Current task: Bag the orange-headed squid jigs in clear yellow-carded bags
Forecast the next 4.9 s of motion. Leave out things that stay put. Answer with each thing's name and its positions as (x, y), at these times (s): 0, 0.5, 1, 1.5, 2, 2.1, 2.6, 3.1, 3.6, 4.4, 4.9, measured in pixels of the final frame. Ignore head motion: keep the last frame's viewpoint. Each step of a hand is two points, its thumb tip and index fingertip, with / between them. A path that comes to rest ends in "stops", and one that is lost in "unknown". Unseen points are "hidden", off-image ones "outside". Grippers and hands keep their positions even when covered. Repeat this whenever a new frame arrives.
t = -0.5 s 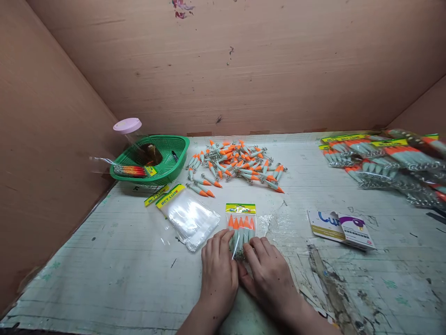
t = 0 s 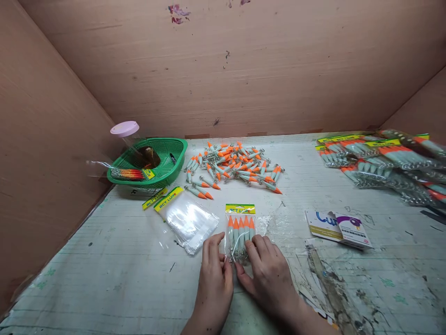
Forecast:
left hand: (225, 257)/(226, 236) (229, 251)/(216, 234) (235, 253)/(220, 236) (236, 255)/(220, 238) (228, 245)/(216, 231) (228, 244)/(217, 232) (240, 245)/(234, 246) (238, 256)/(226, 232) (241, 257)/(251, 236) stops
right hand: (243, 258)/(244, 251) (248, 262)/(245, 258) (251, 260)/(245, 260) (248, 261)/(247, 259) (246, 260)/(244, 257) (247, 260)/(245, 255) (249, 257)/(245, 260) (257, 255)/(249, 256) (258, 252)/(251, 255) (258, 251)/(252, 244) (258, 248)/(254, 243)

